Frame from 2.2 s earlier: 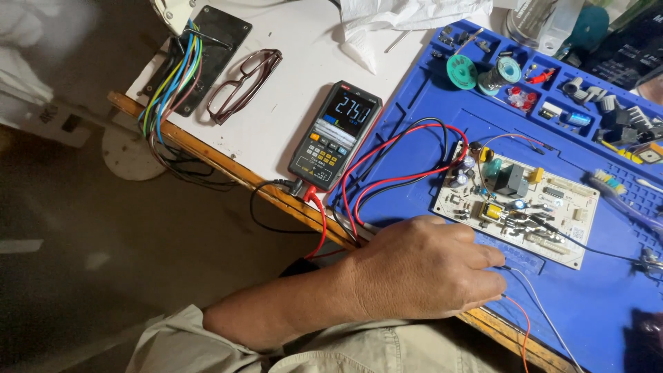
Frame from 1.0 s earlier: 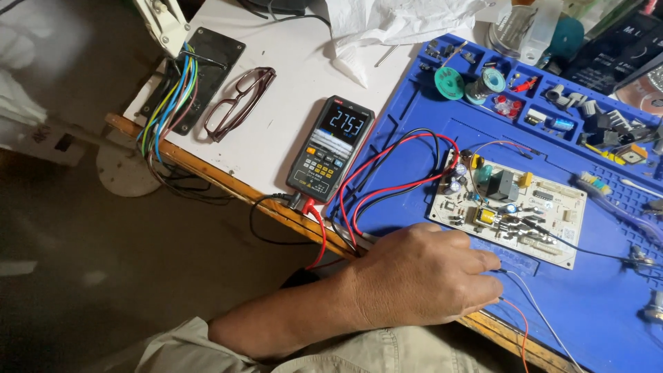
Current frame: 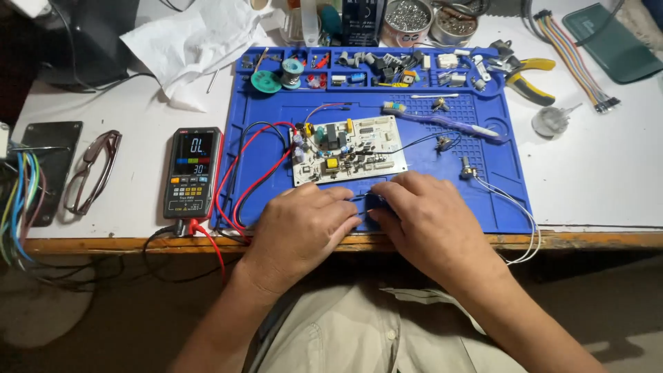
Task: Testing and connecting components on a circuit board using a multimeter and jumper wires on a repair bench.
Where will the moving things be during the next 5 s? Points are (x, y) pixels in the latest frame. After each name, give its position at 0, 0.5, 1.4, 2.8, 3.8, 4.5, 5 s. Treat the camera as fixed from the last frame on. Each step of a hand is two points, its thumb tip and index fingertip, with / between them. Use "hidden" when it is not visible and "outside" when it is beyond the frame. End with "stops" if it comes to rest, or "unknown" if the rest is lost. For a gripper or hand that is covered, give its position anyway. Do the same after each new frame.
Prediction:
white jumper wire: (429, 248) (449, 273) hidden (421, 177) (415, 175) (432, 206) (432, 206)
orange jumper wire: (365, 213) (425, 245) hidden hidden hidden hidden hidden
left hand: (360, 218)/(350, 213) (342, 216)/(343, 199) (367, 190)/(364, 185) (355, 169)/(361, 172) (357, 171)/(363, 176) (370, 181)/(365, 181) (423, 274)/(421, 263)
right hand: (374, 215)/(374, 193) (407, 202)/(410, 189) (386, 198)/(386, 193) (396, 168)/(396, 166) (397, 165)/(394, 167) (466, 184)/(473, 161) (520, 297)/(512, 286)

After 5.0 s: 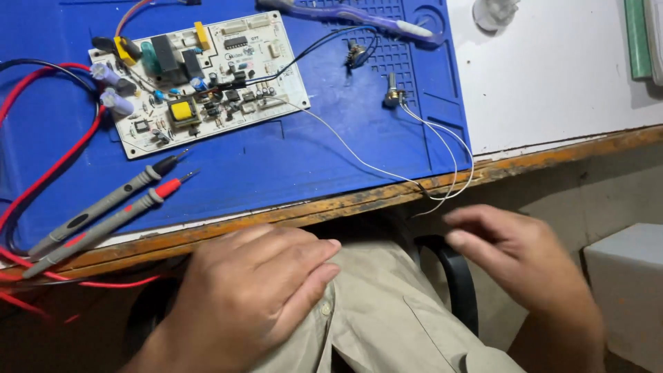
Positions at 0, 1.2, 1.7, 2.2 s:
orange jumper wire: hidden (306, 184) (289, 207) hidden
left hand: (338, 267)/(334, 250) (207, 143)/(208, 128) (205, 124)/(219, 108) (287, 276)/(278, 259)

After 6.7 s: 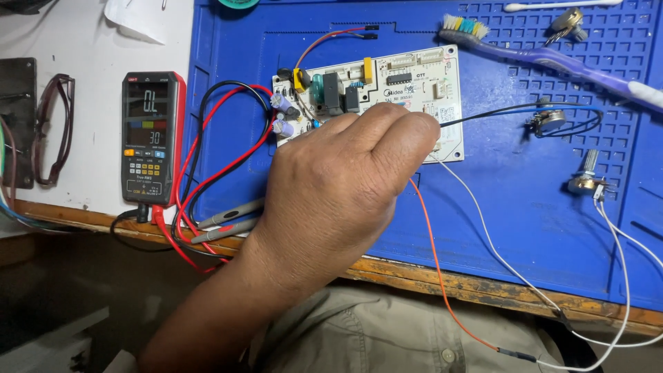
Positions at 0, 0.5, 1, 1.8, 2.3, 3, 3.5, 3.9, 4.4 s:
orange jumper wire: (439, 275) (450, 281) (421, 286) (411, 268) stops
red and brown jumper wire pair: (315, 44) (315, 44) (315, 44) (315, 44) (325, 44) (375, 13) (418, 5) outside outside
white circuit board: (368, 109) (372, 112) (369, 113) (331, 124) stops
left hand: (380, 154)/(405, 154) (406, 135)/(413, 174) (420, 162)/(428, 162) (338, 207)/(370, 196) (261, 82)/(254, 108) (299, 8)/(282, 20) outside/(435, 1) (417, 128)/(378, 146) (365, 196)/(334, 205)

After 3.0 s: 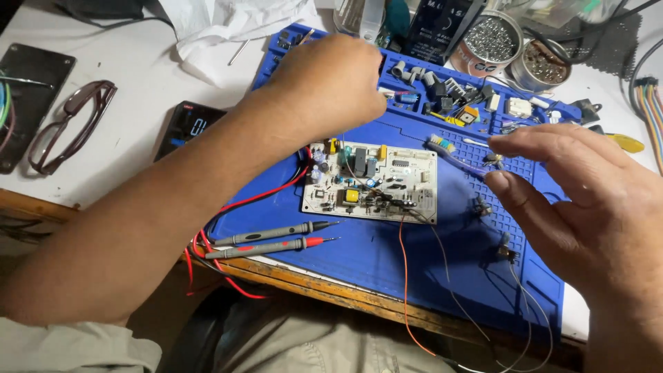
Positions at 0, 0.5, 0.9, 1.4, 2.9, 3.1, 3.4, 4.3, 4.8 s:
red and brown jumper wire pair: (387, 114) (418, 118) (444, 122) (480, 127) (487, 136) (495, 133) (466, 143) (457, 146) (460, 147)
left hand: (356, 100)/(347, 104) (496, 134)/(498, 139) (452, 185)/(445, 187) (402, 222)/(391, 222) (410, 210)/(405, 206) (399, 222)/(396, 213) (385, 242)/(390, 240) (390, 238)/(391, 222) (391, 235)/(390, 222)
right hand: (487, 170)/(497, 143) (578, 113)/(553, 82) unknown

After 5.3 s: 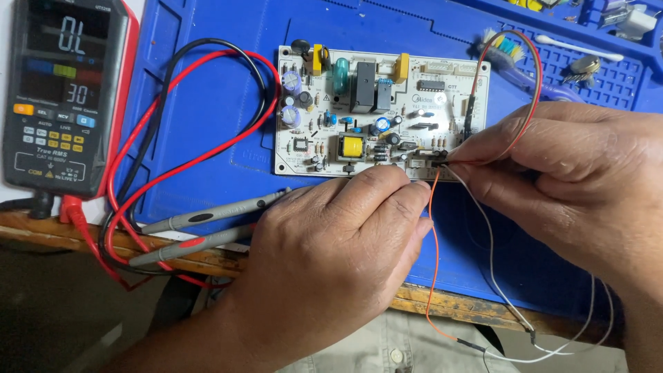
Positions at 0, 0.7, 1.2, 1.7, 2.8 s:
red and brown jumper wire pair: (532, 46) (548, 42) (542, 44) (525, 53) (497, 49)

